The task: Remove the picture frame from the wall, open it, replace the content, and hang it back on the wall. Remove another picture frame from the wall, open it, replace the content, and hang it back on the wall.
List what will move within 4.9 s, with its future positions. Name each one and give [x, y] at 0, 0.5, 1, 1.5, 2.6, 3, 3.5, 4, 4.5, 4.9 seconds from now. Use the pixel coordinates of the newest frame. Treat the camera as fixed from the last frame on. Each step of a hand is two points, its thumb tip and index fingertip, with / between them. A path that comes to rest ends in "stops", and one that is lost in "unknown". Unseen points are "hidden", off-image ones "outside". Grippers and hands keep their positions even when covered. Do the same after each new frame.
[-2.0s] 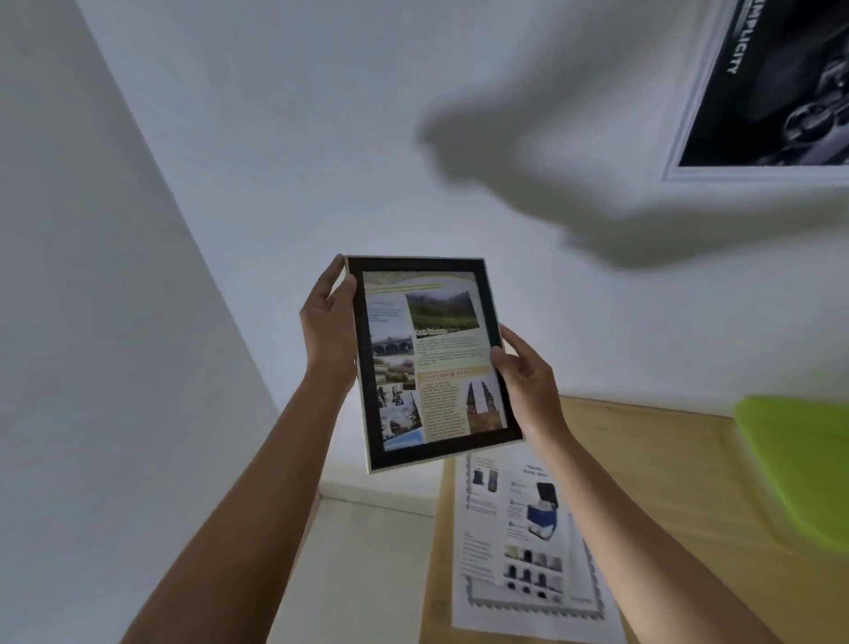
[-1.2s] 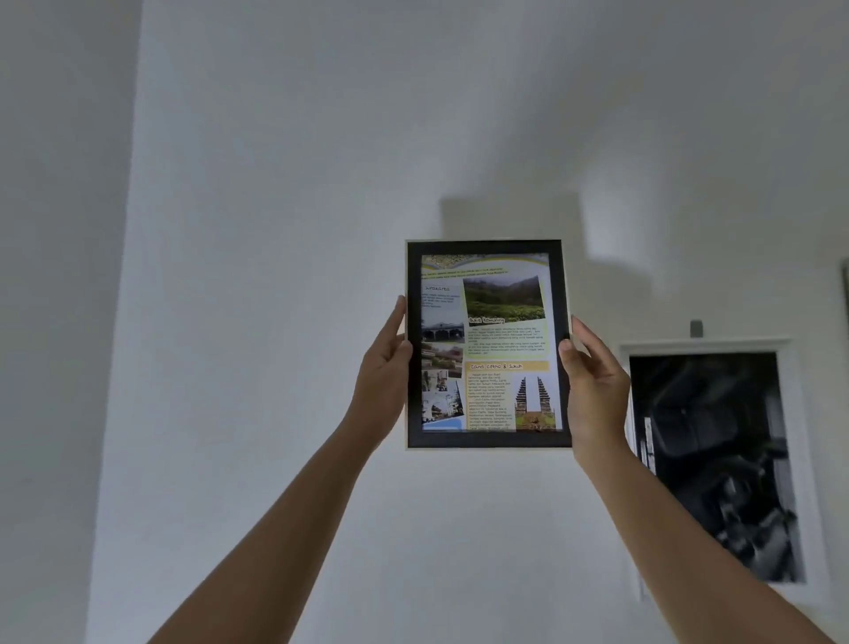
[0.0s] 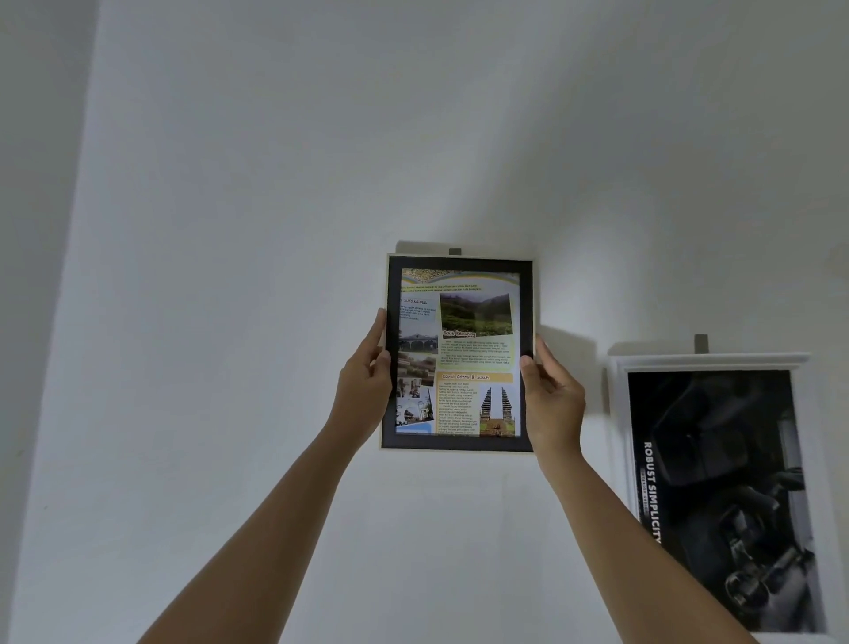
black picture frame with travel brochure: [459, 352] [460, 351] [460, 349] [458, 349] [431, 356] stops
left hand: [383, 350]/[383, 308] [384, 365]/[384, 323] [379, 371]/[385, 331] [376, 374]/[382, 339] [728, 343]/[681, 323] outside outside outside outside outside
right hand: [525, 362]/[537, 339] [523, 365]/[538, 339] [526, 369]/[535, 345] [527, 377]/[529, 362] outside outside outside outside outside outside

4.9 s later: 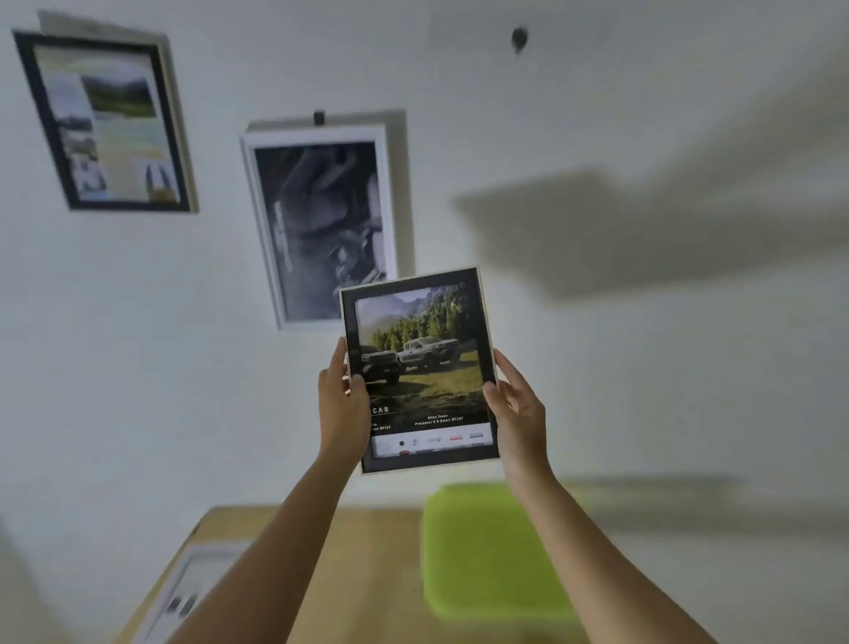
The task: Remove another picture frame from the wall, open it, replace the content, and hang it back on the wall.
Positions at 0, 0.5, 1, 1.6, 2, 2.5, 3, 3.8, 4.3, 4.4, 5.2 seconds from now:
black picture frame with grey back: [421, 370] [330, 517] [243, 511] [263, 629] outside outside outside stops
brown frame backing board: hidden hidden hidden [260, 628] outside outside outside stops
truck brochure with specification table on back: [421, 370] [346, 538] hidden hidden hidden hidden hidden hidden hidden hidden hidden
left hand: [353, 375]/[348, 332] [337, 463]/[303, 431] [246, 486]/[220, 456] [218, 563]/[224, 541] outside/[280, 626] outside/[293, 638] outside outside outside outside outside
right hand: [484, 383]/[490, 352] [376, 537]/[368, 499] [264, 566]/[262, 527] [326, 633]/[331, 606] outside outside outside outside outside outside outside

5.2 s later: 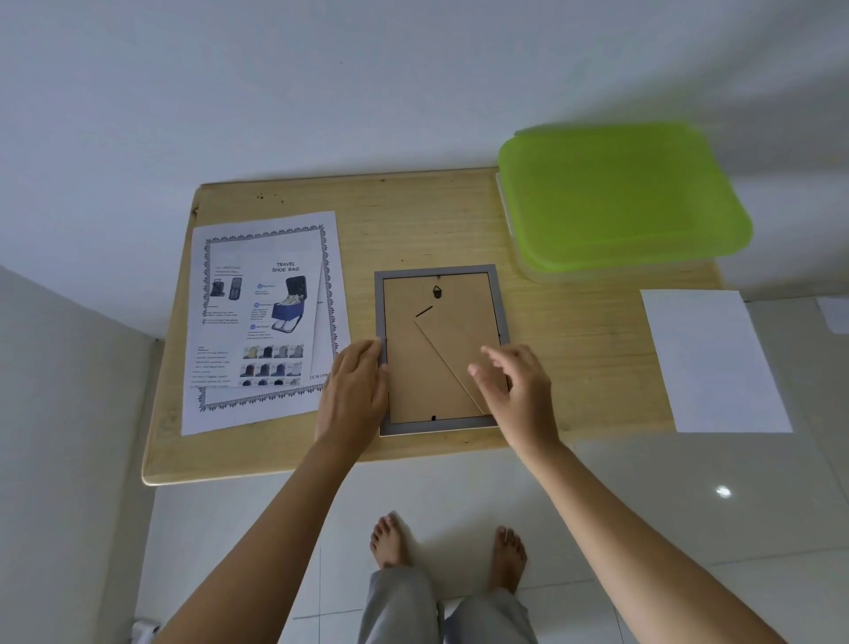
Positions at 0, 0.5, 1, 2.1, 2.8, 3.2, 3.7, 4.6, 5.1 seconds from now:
black picture frame with grey back: [442, 347] [442, 347] [442, 347] [442, 347] [442, 347] [442, 347] [442, 347] [431, 361] [430, 362]
brown frame backing board: [442, 347] [442, 347] [442, 347] [442, 347] [441, 347] [455, 329] [565, 386] [570, 369] [570, 369]
truck brochure with specification table on back: hidden hidden hidden hidden hidden [393, 348] [393, 348] [431, 361] [429, 359]
left hand: [382, 365]/[375, 340] [389, 377]/[374, 338] [386, 377]/[374, 339] [386, 374]/[377, 339] [378, 378]/[374, 336] [379, 378]/[373, 338] [382, 380]/[375, 342] [374, 399]/[362, 359] [371, 397]/[361, 356]
right hand: [473, 365]/[483, 347] [431, 430]/[434, 416] [439, 410]/[439, 394] [441, 271]/[439, 268] [429, 335]/[453, 312] [452, 320]/[474, 293] [560, 374]/[580, 355] [437, 402]/[482, 361] [424, 408]/[480, 364]

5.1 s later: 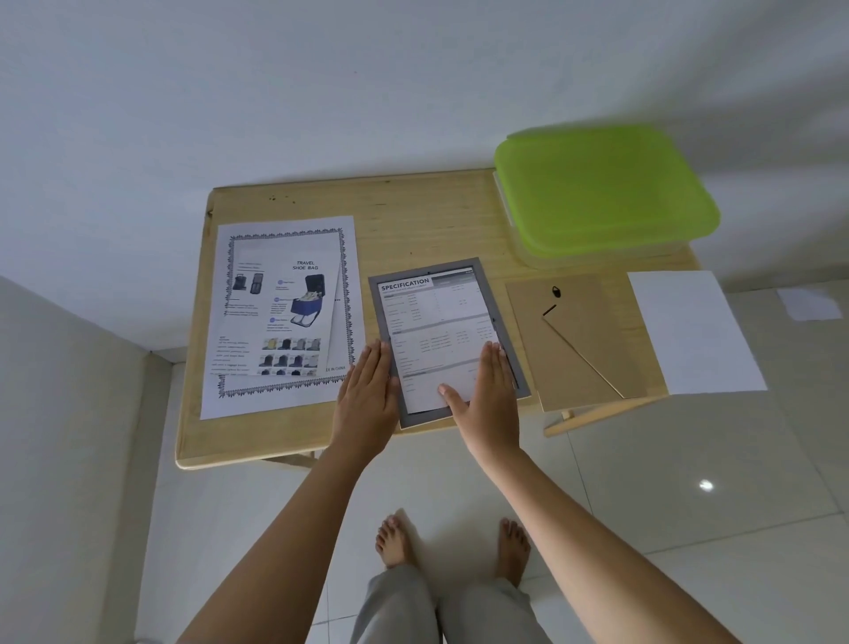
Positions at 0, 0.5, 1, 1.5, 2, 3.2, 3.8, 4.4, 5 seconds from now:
truck brochure with specification table on back: [444, 339] [425, 336] [442, 333] [446, 325] [536, 316] [670, 333] [672, 334] [681, 322] [681, 322]
left hand: [393, 375]/[380, 339] [394, 375]/[382, 340] [394, 375]/[382, 338] [409, 361]/[394, 337] [498, 340]/[495, 310] [670, 355]/[653, 321] [664, 348]/[646, 320] [440, 235]/[428, 215] [241, 350]/[209, 311]
right hand: [442, 383]/[491, 340] [447, 380]/[470, 338] [473, 368]/[493, 333] [498, 347]/[503, 308] [598, 351]/[609, 317] [747, 361]/[743, 339] [752, 346]/[746, 331] [546, 238]/[546, 226] [309, 317]/[321, 291]

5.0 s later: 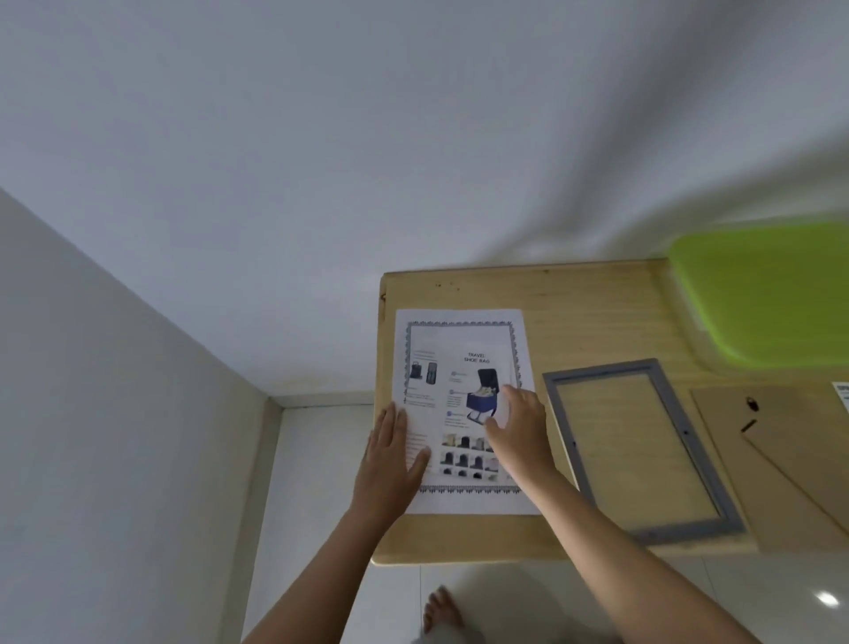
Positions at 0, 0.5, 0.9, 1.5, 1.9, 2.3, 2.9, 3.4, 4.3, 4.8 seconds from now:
travel shoe bag flyer: [455, 409] [459, 406] [476, 343] [565, 317] [594, 369] [640, 454] [635, 460] [631, 450] stops
left hand: [427, 443]/[395, 399] [427, 440]/[395, 399] [492, 304]/[466, 267] [538, 286]/[508, 240] [555, 332]/[532, 289] [594, 435]/[584, 390] [587, 458]/[564, 431] [586, 470]/[561, 440] [587, 480]/[565, 457] [593, 488]/[556, 444]
right hand: [490, 414]/[498, 386] [490, 411]/[509, 372] [507, 350]/[512, 311] [588, 364]/[583, 323] [649, 364]/[648, 337] [689, 440]/[688, 409] [666, 465]/[659, 431] [621, 472]/[613, 429] [716, 449]/[707, 423] [771, 456]/[779, 436]

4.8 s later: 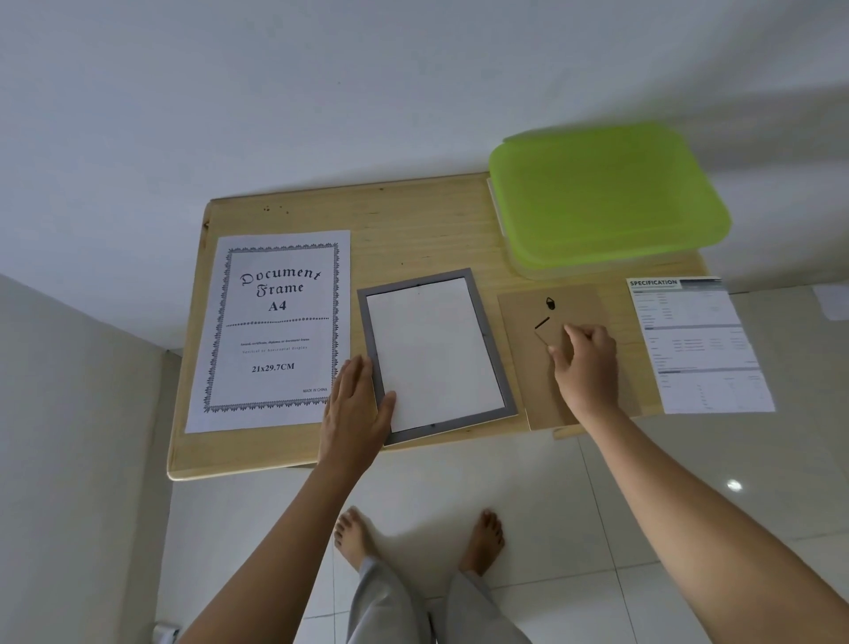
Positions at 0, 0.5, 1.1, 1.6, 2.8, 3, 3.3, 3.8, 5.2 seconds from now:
brown frame backing board: [564, 355] [524, 357] [440, 359] [432, 354] [435, 343] stops
left hand: [390, 392]/[361, 355] [392, 396]/[363, 355] [383, 395]/[363, 350] [382, 394]/[363, 350] [379, 384]/[367, 350] [378, 385]/[367, 352] [389, 394]/[368, 355] [389, 394]/[370, 355] [376, 332]/[370, 325]
right hand: [555, 349]/[567, 331] [521, 346]/[532, 329] [429, 340]/[443, 325] [418, 336]/[436, 323] [434, 381]/[464, 337] [435, 405]/[484, 334] [426, 411]/[486, 334] [424, 406]/[485, 339] [489, 322]/[494, 320]

